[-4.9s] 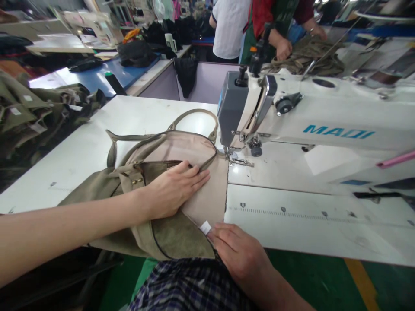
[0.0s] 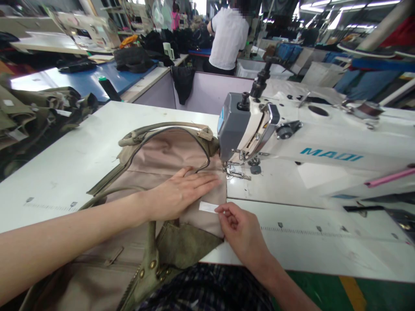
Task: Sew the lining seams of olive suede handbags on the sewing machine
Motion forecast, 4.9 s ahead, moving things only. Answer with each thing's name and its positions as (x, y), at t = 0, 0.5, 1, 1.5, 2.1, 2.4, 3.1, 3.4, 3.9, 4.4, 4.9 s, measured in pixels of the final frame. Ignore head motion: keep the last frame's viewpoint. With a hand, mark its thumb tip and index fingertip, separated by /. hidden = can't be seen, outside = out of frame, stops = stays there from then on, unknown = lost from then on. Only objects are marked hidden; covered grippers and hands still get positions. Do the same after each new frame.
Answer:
olive suede handbag: (143, 216) (146, 217) (148, 214) (148, 191) (159, 191) (160, 198) (165, 192) (167, 187) (165, 180) (171, 167) (171, 151)
left hand: (192, 195)/(220, 183) (189, 197)/(218, 186) (192, 201)/(218, 188) (193, 181)/(218, 170) (208, 288)/(207, 252) (228, 256)/(232, 225) (211, 200)/(227, 191) (212, 192)/(224, 184) (207, 248)/(211, 204) (199, 207)/(215, 198) (202, 179)/(214, 175)
right hand: (218, 214)/(215, 213) (225, 213)/(214, 209) (228, 215)/(216, 211) (226, 192)/(216, 190) (224, 231)/(208, 232) (218, 250)/(207, 253) (217, 251)/(207, 259) (220, 237)/(212, 246) (224, 220)/(213, 221) (235, 215)/(215, 205) (230, 198)/(218, 181)

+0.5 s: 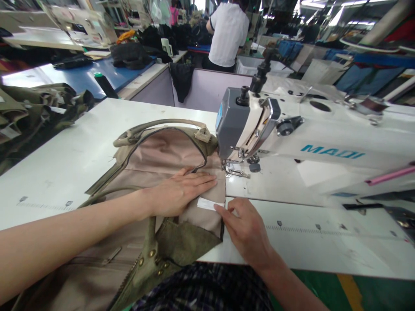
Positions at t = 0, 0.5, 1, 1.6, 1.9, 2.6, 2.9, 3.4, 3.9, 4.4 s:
olive suede handbag: (143, 216) (145, 213) (145, 190) (157, 189) (157, 196) (163, 190) (165, 185) (163, 178) (169, 165) (169, 149)
left hand: (188, 196)/(217, 184) (191, 199)/(217, 187) (192, 179)/(217, 168) (206, 287)/(205, 251) (227, 255)/(231, 224) (210, 199)/(227, 190) (211, 190)/(223, 182) (206, 247)/(209, 203) (198, 205)/(213, 196) (201, 177)/(213, 173)
right hand: (224, 211)/(213, 207) (227, 214)/(215, 209) (225, 191)/(215, 188) (223, 230)/(207, 231) (216, 249)/(205, 253) (216, 250)/(206, 258) (219, 236)/(210, 245) (223, 219)/(212, 220) (234, 214)/(214, 203) (229, 197)/(217, 179)

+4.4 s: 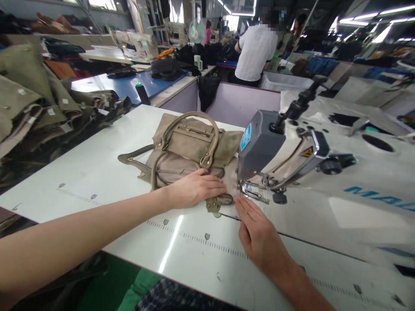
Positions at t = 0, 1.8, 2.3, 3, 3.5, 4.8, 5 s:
olive suede handbag: (18, 76) outside hidden (57, 191) hidden (92, 235) (99, 238)
left hand: (215, 195)/(228, 192) outside (8, 102)/(34, 109) (44, 265)/(72, 242) outside (167, 158)/(187, 153) (177, 180)/(202, 184)

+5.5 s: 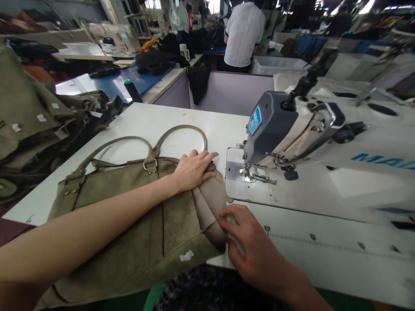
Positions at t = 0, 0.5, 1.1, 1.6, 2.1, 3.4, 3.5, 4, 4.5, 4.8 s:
olive suede handbag: (139, 226) (140, 223) (143, 223) (140, 225) (142, 230) (179, 202) (180, 202) (182, 189) (170, 203) (176, 204)
left hand: (214, 174)/(214, 161) (219, 174)/(214, 165) (223, 178)/(217, 172) (219, 177)/(217, 172) (219, 177)/(218, 171) (241, 167)/(243, 162) (241, 167)/(243, 162) (236, 158)/(237, 153) (208, 282)/(199, 299) (222, 296)/(233, 307)
right hand: (231, 238)/(215, 230) (218, 233)/(201, 231) (214, 244)/(197, 243) (215, 259)/(200, 243) (221, 255)/(204, 251) (253, 234)/(237, 232) (253, 234)/(237, 233) (252, 223)/(236, 219) (254, 234)/(232, 220) (256, 264)/(232, 246)

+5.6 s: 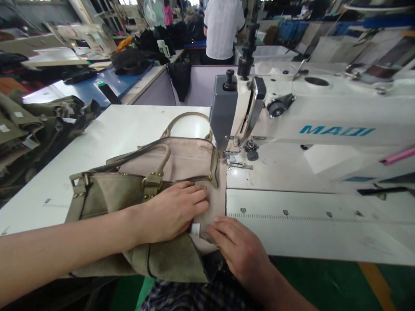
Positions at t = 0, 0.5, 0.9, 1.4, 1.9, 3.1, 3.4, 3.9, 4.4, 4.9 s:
olive suede handbag: (149, 207) (153, 204) (151, 204) (146, 213) (156, 184) (142, 200) (147, 206) (141, 209) stops
left hand: (196, 219)/(206, 210) (215, 190)/(231, 178) (209, 186)/(217, 182) (215, 207)/(226, 194) (209, 192)/(218, 190) (208, 217)/(207, 210) (203, 194)/(215, 188) (195, 191)/(215, 174) stops
right hand: (221, 238)/(206, 229) (225, 247)/(207, 234) (220, 250)/(206, 236) (232, 244)/(218, 239) (225, 217)/(214, 218) (230, 192)/(214, 188) (233, 213)/(213, 209) (226, 209)/(218, 212) (234, 203)/(222, 190) (228, 198)/(220, 198)

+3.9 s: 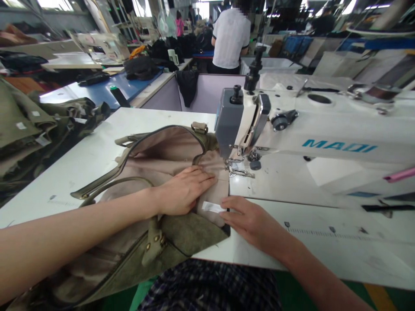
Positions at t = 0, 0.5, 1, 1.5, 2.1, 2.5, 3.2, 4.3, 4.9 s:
olive suede handbag: (143, 212) (143, 215) (142, 213) (141, 213) (147, 193) (155, 179) (159, 195) (160, 194) (167, 174)
left hand: (196, 197)/(217, 181) (196, 196)/(217, 180) (196, 196)/(218, 179) (193, 195)/(219, 183) (193, 179)/(219, 174) (208, 173)/(203, 175) (198, 260)/(202, 210) (207, 203)/(221, 188) (213, 177)/(222, 170)
right hand: (227, 217)/(218, 219) (234, 211)/(223, 197) (229, 206)/(221, 205) (227, 215)/(218, 214) (227, 200)/(218, 198) (229, 188)/(218, 185) (217, 245)/(209, 249) (215, 246)/(208, 251) (220, 211)/(215, 214)

